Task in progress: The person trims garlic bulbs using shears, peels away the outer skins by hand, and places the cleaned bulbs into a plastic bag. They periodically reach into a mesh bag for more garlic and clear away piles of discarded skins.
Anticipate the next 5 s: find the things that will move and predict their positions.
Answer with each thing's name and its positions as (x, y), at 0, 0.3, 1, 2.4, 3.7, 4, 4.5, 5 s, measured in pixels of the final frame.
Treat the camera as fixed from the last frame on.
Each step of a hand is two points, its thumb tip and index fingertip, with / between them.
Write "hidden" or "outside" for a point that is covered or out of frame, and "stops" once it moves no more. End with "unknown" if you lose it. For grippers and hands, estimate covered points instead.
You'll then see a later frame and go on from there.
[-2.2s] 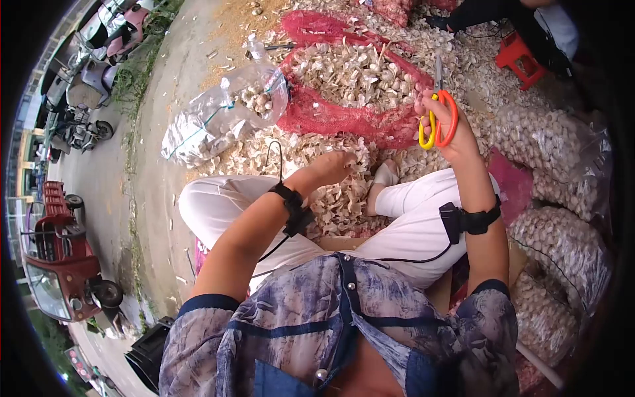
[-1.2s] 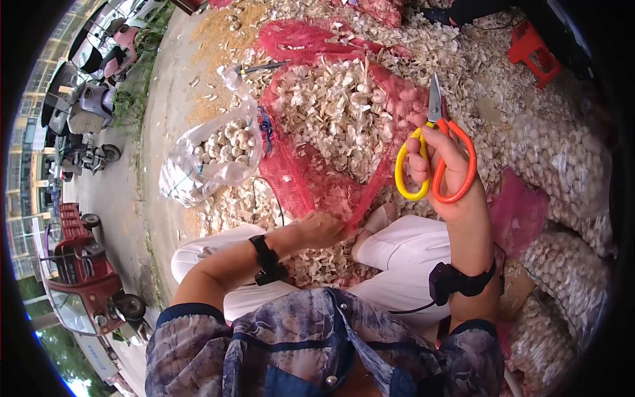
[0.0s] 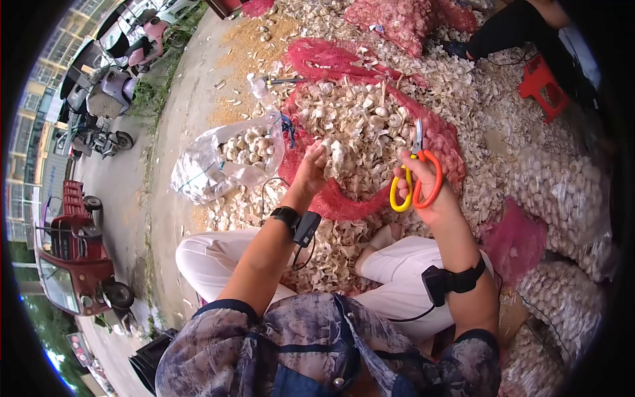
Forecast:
shears with yellow and orange handles: (417, 169) (392, 179) (393, 188) (371, 207) (388, 197) (394, 197) (421, 182) (437, 171)
small white garlic bulb: (323, 151) (321, 167) (363, 178) (329, 166) (345, 193) (327, 191) hidden hidden
left hand: (325, 148)/(329, 143) (310, 151)/(323, 143) (351, 180)/(347, 164) (330, 174)/(331, 158) (329, 181)/(352, 187) (319, 174)/(328, 187) (332, 161)/(333, 157) (363, 194)/(360, 182)
right hand: (408, 158)/(406, 156) (378, 181)/(378, 172) (378, 184)/(377, 176) (351, 209)/(362, 202) (373, 202)/(373, 186) (379, 196)/(379, 182) (410, 169)/(406, 162) (431, 160)/(424, 153)

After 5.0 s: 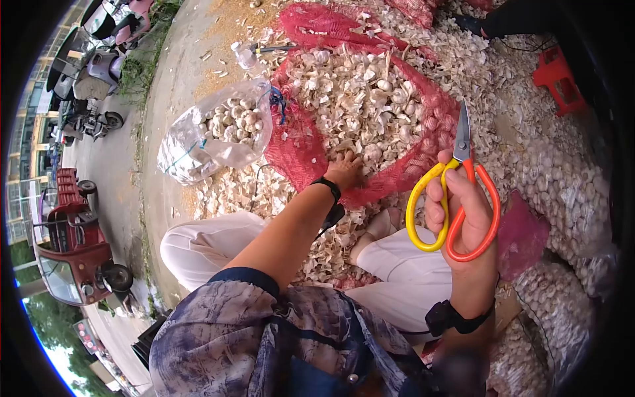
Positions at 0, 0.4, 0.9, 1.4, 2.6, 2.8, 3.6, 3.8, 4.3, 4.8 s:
shears with yellow and orange handles: (457, 187) (450, 183) (440, 183) (382, 187) (415, 201) (395, 218) (407, 222) (409, 218) (407, 218) (414, 214)
garlic bulb with papery skin: hidden hidden (345, 163) (318, 184) (356, 218) (366, 220) (373, 227) (372, 222) (374, 221) (388, 216)
left hand: (361, 177)/(358, 162) (380, 170)/(392, 154) (356, 169)/(346, 155) (328, 186)/(329, 162) (343, 198)/(360, 182) (352, 200)/(377, 190) (317, 179)/(340, 184) (359, 204)/(358, 174) (352, 198)/(348, 208) (306, 168)/(317, 170)
right hand: (453, 173)/(442, 158) (444, 170)/(433, 156) (430, 170)/(422, 158) (366, 202)/(375, 178) (390, 201)/(401, 172) (365, 230)/(366, 188) (393, 225)/(381, 208) (386, 232)/(378, 205) (378, 234)/(373, 202) (409, 204)/(379, 193)

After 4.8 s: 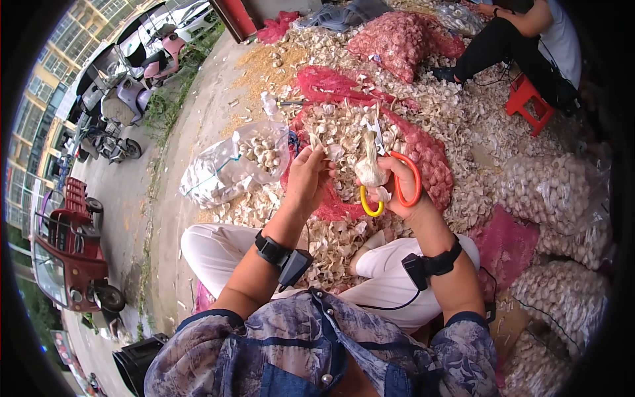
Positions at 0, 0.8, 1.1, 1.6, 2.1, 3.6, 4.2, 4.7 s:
garlic bulb with papery skin: (371, 172) (365, 168) (365, 175) (367, 176) (359, 175) stops
left hand: (321, 145)/(327, 150) (354, 161)/(354, 164) (345, 167)/(347, 160) (309, 160)/(314, 152) (351, 159)/(346, 169) (329, 149)/(331, 155) (347, 165)/(344, 164) (349, 176)/(343, 169)
right hand: (381, 158)/(364, 160) (376, 156)/(365, 159) (373, 160)/(365, 166) (379, 161)/(364, 169) (361, 166)/(358, 171) (370, 175)/(362, 158) (364, 182)/(365, 157) (367, 180)/(366, 159)

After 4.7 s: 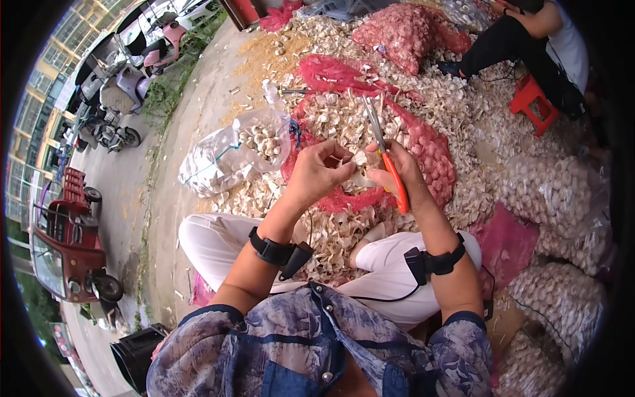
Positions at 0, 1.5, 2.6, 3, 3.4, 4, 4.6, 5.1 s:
left hand: (353, 168)/(348, 160) (352, 168)/(350, 166) (340, 153)/(333, 159) (359, 163)/(359, 164) (348, 165)/(352, 168) (350, 167)/(351, 164) (354, 168)/(353, 160) (348, 164)/(346, 160)

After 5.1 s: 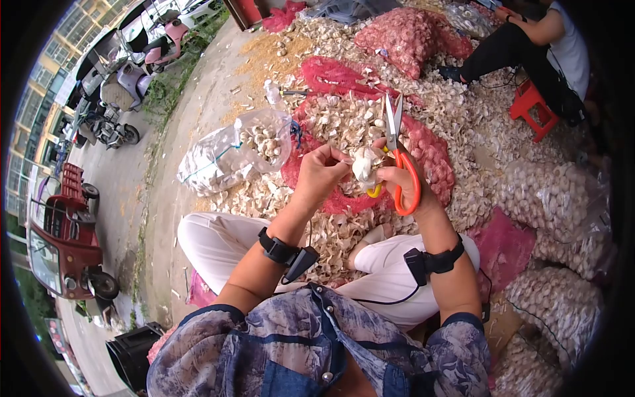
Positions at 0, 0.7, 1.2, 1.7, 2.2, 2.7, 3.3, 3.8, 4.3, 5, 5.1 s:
shears with yellow and orange handles: (396, 161) (394, 160) (397, 161) (388, 162) (390, 162) (398, 163) (417, 156) (406, 159) (468, 145) (454, 137) (450, 135)
garlic bulb with papery skin: (367, 166) (366, 159) (371, 166) (369, 165) (370, 164) (380, 173) (401, 153) (334, 169) hidden hidden hidden
left hand: (351, 166)/(349, 162) (356, 166)/(356, 156) (342, 149)/(345, 144) (354, 170)/(354, 164) (362, 173)/(362, 157) (371, 188)/(367, 170) (368, 204)/(377, 175) (333, 159)/(337, 162) (346, 146)/(347, 144) (387, 144)/(396, 126) (381, 150)/(391, 130)
right hand: (384, 169)/(375, 145) (377, 162)/(379, 150) (382, 159)/(379, 151) (372, 169)/(375, 153) (374, 169)/(376, 156) (389, 153)/(379, 154) (416, 139)/(396, 142) (390, 158)/(392, 148) (462, 130)/(458, 122) (453, 131)/(446, 136) (448, 127)/(443, 132)

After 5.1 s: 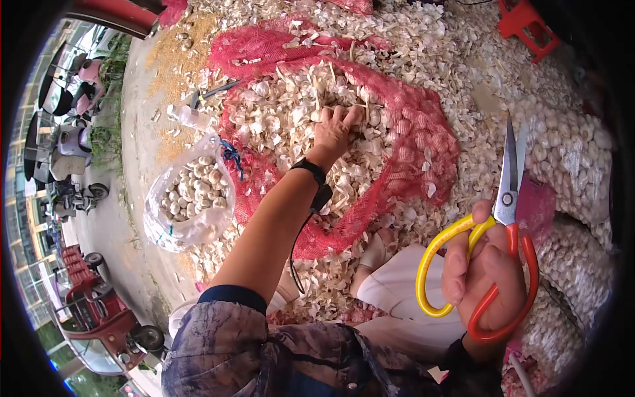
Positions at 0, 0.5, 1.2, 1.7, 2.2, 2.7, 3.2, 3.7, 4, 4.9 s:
shears with yellow and orange handles: (490, 248) (472, 260) (379, 309) (398, 312) (397, 314) (407, 297) (413, 306) (413, 295) (396, 313) (419, 301)
garlic bulb with dry stem: hidden (308, 178) (345, 305) (363, 331) (354, 318) (376, 307) (371, 302) (389, 296) (367, 320) (395, 295)
left hand: (350, 141)/(356, 108) (312, 171)/(317, 168) (329, 304)/(340, 269) (333, 338)/(344, 336) (310, 303)/(314, 308) (330, 308)/(336, 309) (317, 286)/(326, 288) (276, 293)/(298, 280) (348, 325)/(342, 314) (290, 297)/(302, 296)
right hand: (493, 242)/(472, 208) (467, 249)/(450, 217) (346, 328)/(349, 281) (371, 326)/(371, 294) (364, 328)/(358, 290) (395, 299)/(367, 282) (386, 312)/(375, 283) (415, 278)/(375, 281) (386, 309)/(356, 302) (431, 275)/(378, 291)

